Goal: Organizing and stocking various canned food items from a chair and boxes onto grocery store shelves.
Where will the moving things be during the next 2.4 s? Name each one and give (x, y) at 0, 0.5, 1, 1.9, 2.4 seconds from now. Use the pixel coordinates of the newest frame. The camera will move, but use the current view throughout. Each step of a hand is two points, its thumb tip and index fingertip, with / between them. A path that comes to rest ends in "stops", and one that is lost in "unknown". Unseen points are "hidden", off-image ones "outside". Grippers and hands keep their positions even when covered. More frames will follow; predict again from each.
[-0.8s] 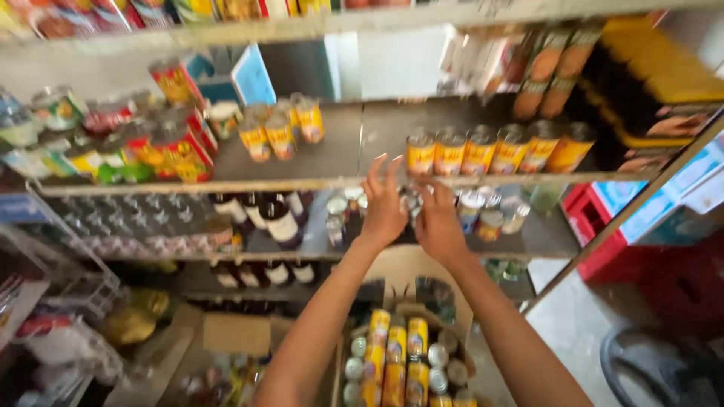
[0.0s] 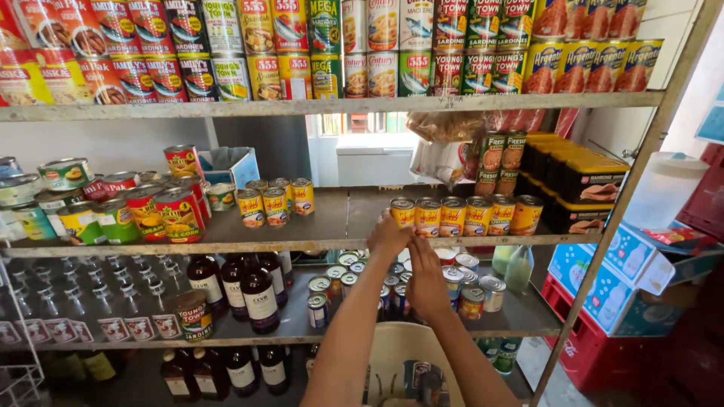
yellow food can: (403, 214) (404, 242) (414, 385) outside outside
left hand: (413, 225)/(387, 211) (412, 245)/(384, 218) (401, 376)/(401, 364) outside outside
right hand: (417, 277)/(413, 240) (428, 266)/(434, 246) (412, 392)/(420, 365) outside outside

